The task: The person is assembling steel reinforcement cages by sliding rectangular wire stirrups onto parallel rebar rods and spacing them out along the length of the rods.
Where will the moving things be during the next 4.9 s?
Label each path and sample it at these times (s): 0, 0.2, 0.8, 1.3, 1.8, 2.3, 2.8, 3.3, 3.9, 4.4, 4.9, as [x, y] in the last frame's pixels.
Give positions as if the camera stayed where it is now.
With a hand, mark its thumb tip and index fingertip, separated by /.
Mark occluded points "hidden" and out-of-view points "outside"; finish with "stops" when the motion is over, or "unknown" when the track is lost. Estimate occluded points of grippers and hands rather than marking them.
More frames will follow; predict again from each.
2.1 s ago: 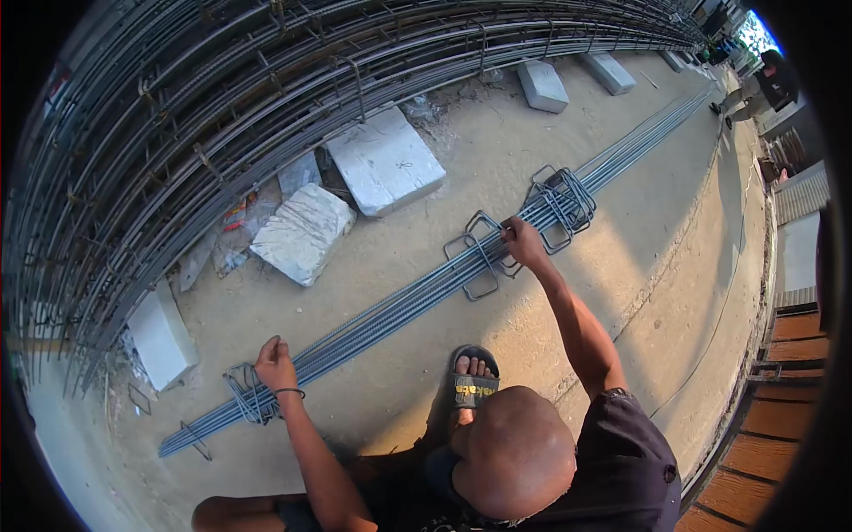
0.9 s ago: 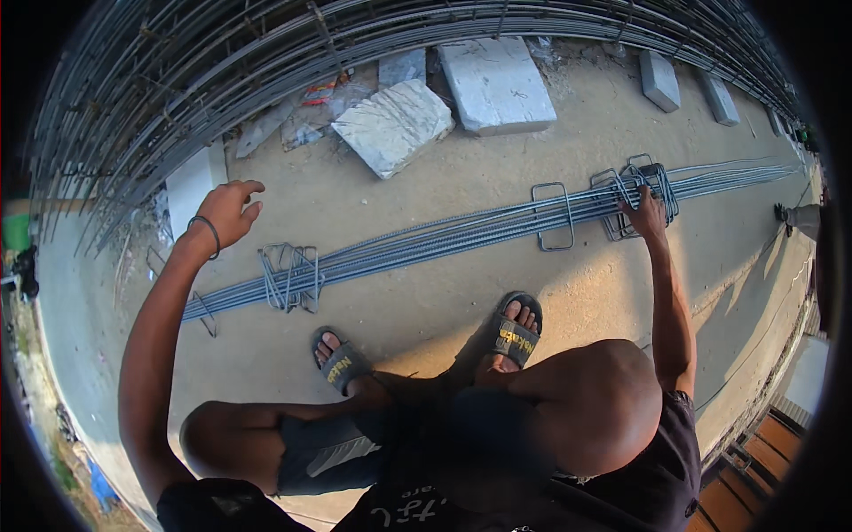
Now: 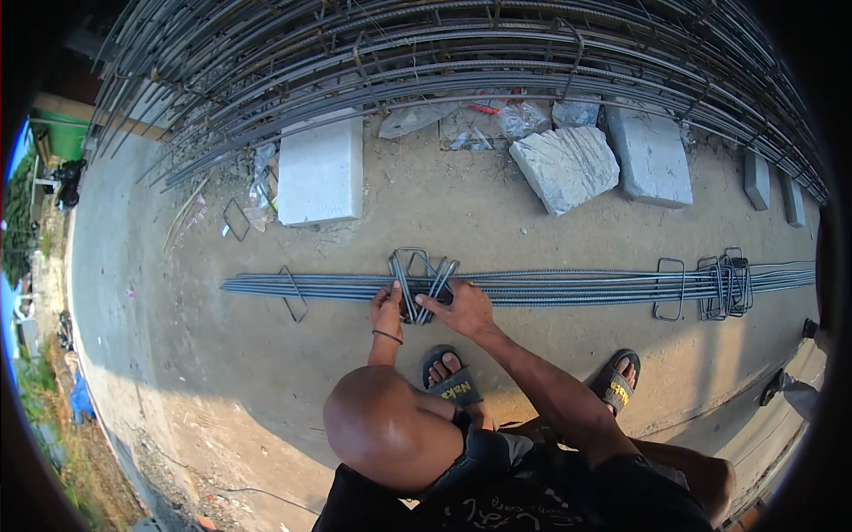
small bunch of wire stirrups: [422, 283] [418, 282] [419, 294] [427, 295] [424, 293] [421, 296] [432, 295] [434, 296] [419, 294] [406, 304] [405, 302]
rectangular wire stirrup: hidden hidden hidden hidden [474, 278] [504, 294] [605, 287] [579, 281] stops
rectangular wire stirrup: hidden hidden hidden hidden hidden hidden hidden hidden hidden [454, 301] [509, 294]
left hand: [398, 279]/[401, 291] [402, 278]/[405, 290] [399, 293]/[404, 297] [426, 280]/[439, 280] [452, 278]/[456, 274] [433, 279]/[442, 279] [423, 277]/[433, 278] [432, 287]/[434, 283] [411, 282]/[415, 281] [394, 280]/[401, 289] [388, 276]/[394, 286]
right hand: [421, 302]/[455, 297] [408, 291]/[445, 294] [426, 288]/[447, 291] [438, 277]/[453, 276] [470, 272]/[476, 281] [511, 281]/[518, 277] [606, 279]/[609, 274] [591, 271]/[595, 268] [421, 287]/[446, 288] [454, 287]/[462, 306] [504, 279]/[513, 289]

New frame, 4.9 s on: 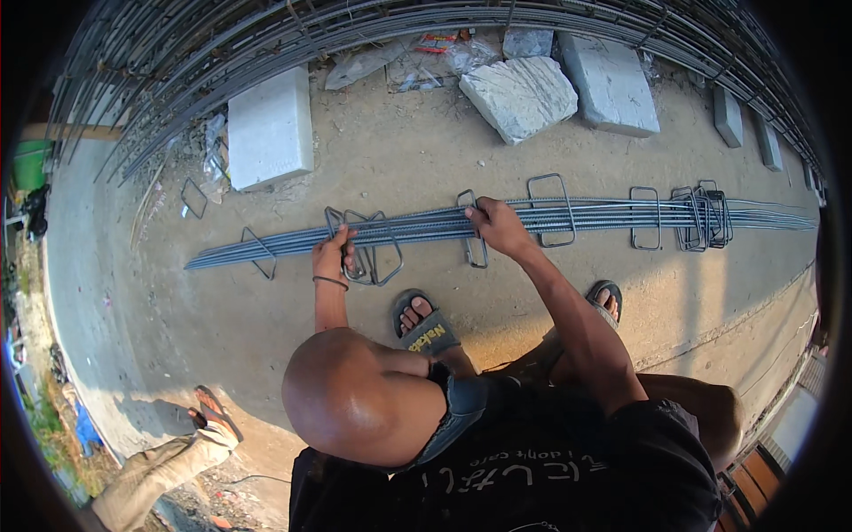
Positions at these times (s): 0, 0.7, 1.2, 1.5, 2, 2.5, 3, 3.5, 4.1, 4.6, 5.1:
small bunch of wire stirrups: [363, 246] [362, 252] [366, 251] [361, 251] [332, 252] [352, 246] hidden hidden hidden hidden hidden
rectangular wire stirrup: [473, 229] [454, 228] [455, 227] [455, 227] [455, 227] [455, 227] [455, 227] [455, 227] [455, 227] hidden hidden
rectangular wire stirrup: hidden [387, 251] [387, 250] [393, 245] [394, 249] [386, 241] [385, 243] [387, 244] [406, 235] [533, 229] hidden
rectangular wire stirrup: hidden hidden hidden hidden hidden hidden [343, 239] [327, 251] [325, 251] [321, 249] [303, 237]
left hand: [345, 225]/[353, 234] [344, 244]/[350, 249] [351, 246]/[352, 243] [362, 243]/[360, 243] [321, 245]/[322, 247] [351, 236]/[351, 238] [348, 237]/[350, 235] [357, 255]/[355, 226] [355, 245]/[362, 222] [342, 237]/[348, 225] [324, 243]/[331, 230]
right hand: [466, 213]/[477, 223] [453, 235]/[473, 231] [393, 246]/[404, 239] [404, 242]/[411, 235] [405, 243]/[419, 238] [370, 248]/[382, 222] [390, 249]/[398, 234] [394, 241]/[402, 227] [405, 242]/[411, 212] [537, 226]/[545, 196] [696, 224]/[706, 207]

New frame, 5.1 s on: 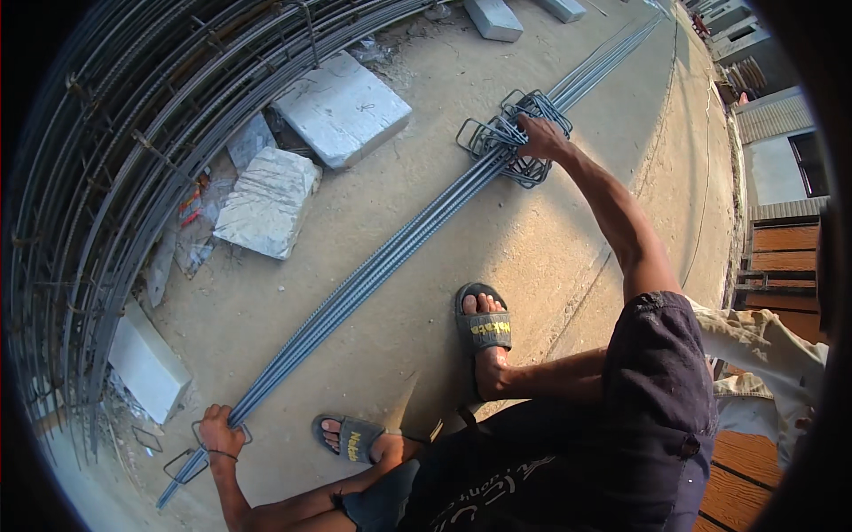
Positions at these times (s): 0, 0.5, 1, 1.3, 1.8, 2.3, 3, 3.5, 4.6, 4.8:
rectangular wire stirrup: [221, 434] [216, 426] [219, 423] [221, 401] [233, 391] [233, 393] [240, 394] stops
rectangular wire stirrup: hidden hidden hidden hidden hidden hidden hidden hidden [422, 213] [359, 276]
left hand: [234, 430]/[230, 420] [254, 409]/[249, 395] [225, 421]/[229, 420] [237, 402]/[240, 399] [252, 392]/[244, 387] [237, 388]/[224, 380] [255, 333]/[252, 314] [345, 317]/[328, 282] [340, 312]/[339, 304] [342, 312]/[338, 303]
right hand: [520, 151]/[518, 125] [429, 159]/[411, 136] [303, 356]/[284, 345] [307, 365]/[284, 350] [299, 354]/[283, 348] [444, 238]/[429, 220] [526, 141]/[526, 134] [512, 136]/[516, 129] [447, 232]/[448, 229] [387, 296]/[389, 293]

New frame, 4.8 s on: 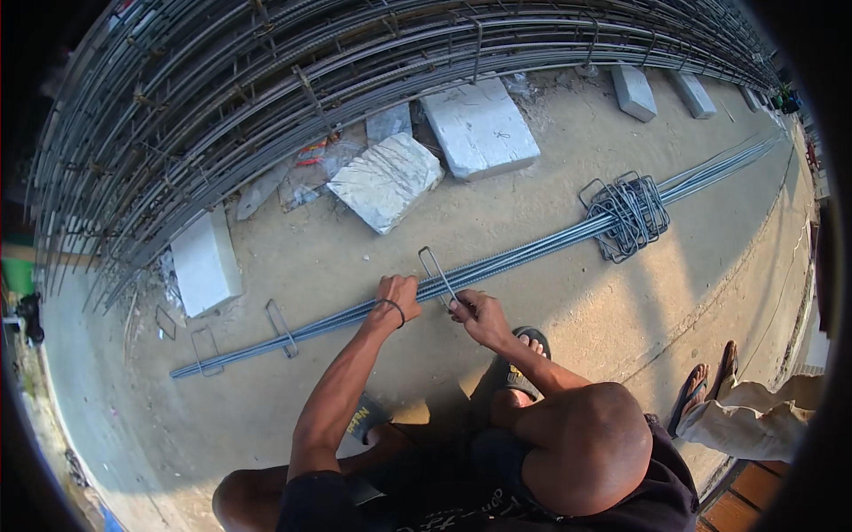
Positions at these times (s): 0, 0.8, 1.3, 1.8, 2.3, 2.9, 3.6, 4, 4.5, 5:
large bunch of wire stirrups: [627, 215] [627, 215] [628, 213] [630, 212] [643, 211] [633, 209] [651, 191] [652, 187] [651, 193] [649, 197]
rectangular wire stirrup: [438, 278] [407, 269] [412, 275] [402, 270] [402, 270] [402, 270] hidden hidden hidden hidden
left hand: [409, 302]/[409, 292] [414, 266]/[408, 257] [418, 262]/[414, 254] [410, 156]/[419, 145] [570, 201]/[564, 199] [615, 227]/[605, 238] [597, 212]/[593, 233] [584, 219]/[584, 226] [601, 240]/[595, 238] [594, 219]/[593, 224]
right hand: [456, 305]/[458, 303] [415, 300]/[422, 297] [622, 224]/[628, 215] [621, 223]/[622, 221] [592, 271]/[601, 268] [686, 314]/[691, 321] [646, 193]/[657, 192] [644, 212]/[647, 199] [643, 210]/[644, 207] [639, 205]/[640, 203]

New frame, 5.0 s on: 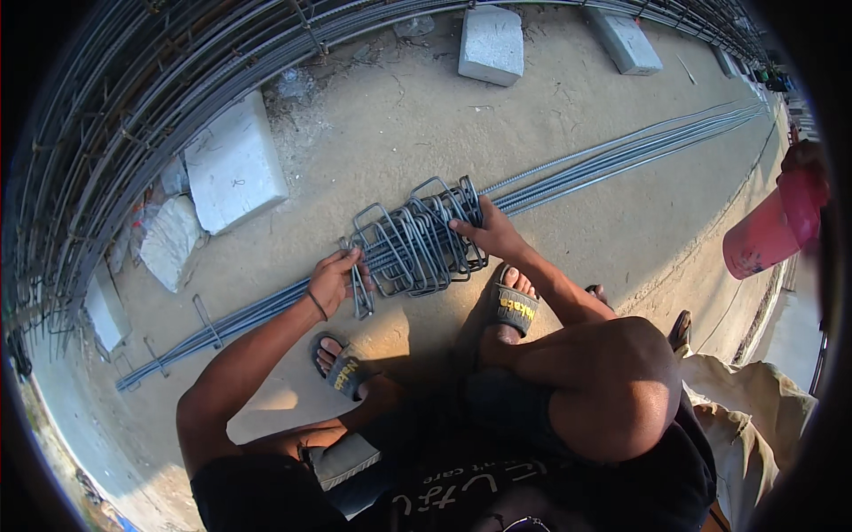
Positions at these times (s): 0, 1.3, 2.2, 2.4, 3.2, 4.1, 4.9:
large bunch of wire stirrups: [415, 243] [425, 246] [429, 249] [430, 248] [457, 217] [457, 223] [424, 245]
few wire stirrups: hidden hidden hidden hidden hidden [490, 198] [591, 167]
left hand: [361, 259]/[363, 263] [339, 275]/[341, 274] [330, 268]/[333, 267] [330, 269]/[333, 266] [340, 252]/[347, 254] [340, 250]/[344, 256] [346, 246]/[352, 254]
right hand: [453, 223]/[472, 211] [470, 210]/[484, 217] [470, 222]/[479, 213] [469, 220]/[481, 213] [469, 217]/[480, 210] [466, 202]/[477, 194] [583, 158]/[592, 161]

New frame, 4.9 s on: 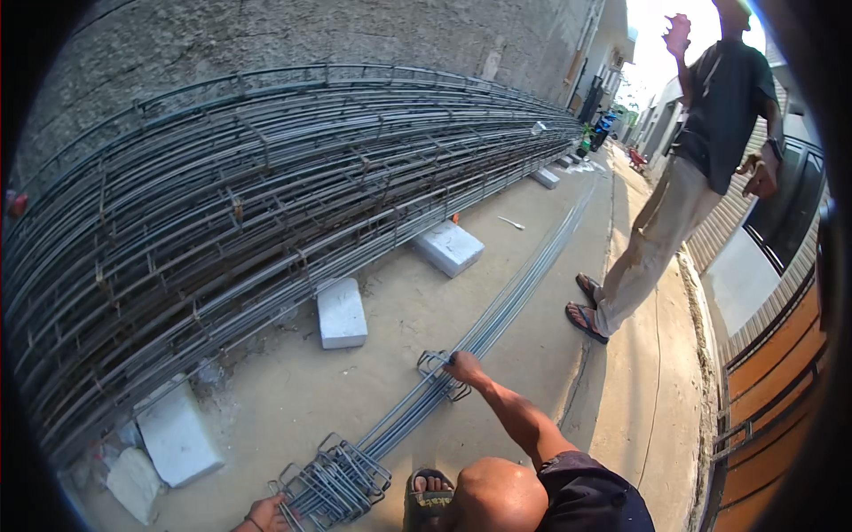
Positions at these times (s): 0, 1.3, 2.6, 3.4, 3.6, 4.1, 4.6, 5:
few wire stirrups: [443, 375] hidden hidden [472, 350] stops
left hand: [282, 495]/[289, 501] [291, 487]/[293, 492] [299, 489]/[300, 495] [305, 492]/[305, 497] [305, 494]/[304, 498] [299, 497]/[300, 500] [296, 495]/[299, 498] [292, 496]/[295, 497]
right hand: [445, 367]/[454, 364] [360, 438]/[372, 431] [363, 439]/[374, 434] [361, 446]/[371, 444] [359, 451]/[370, 447] [355, 453]/[367, 449] stops

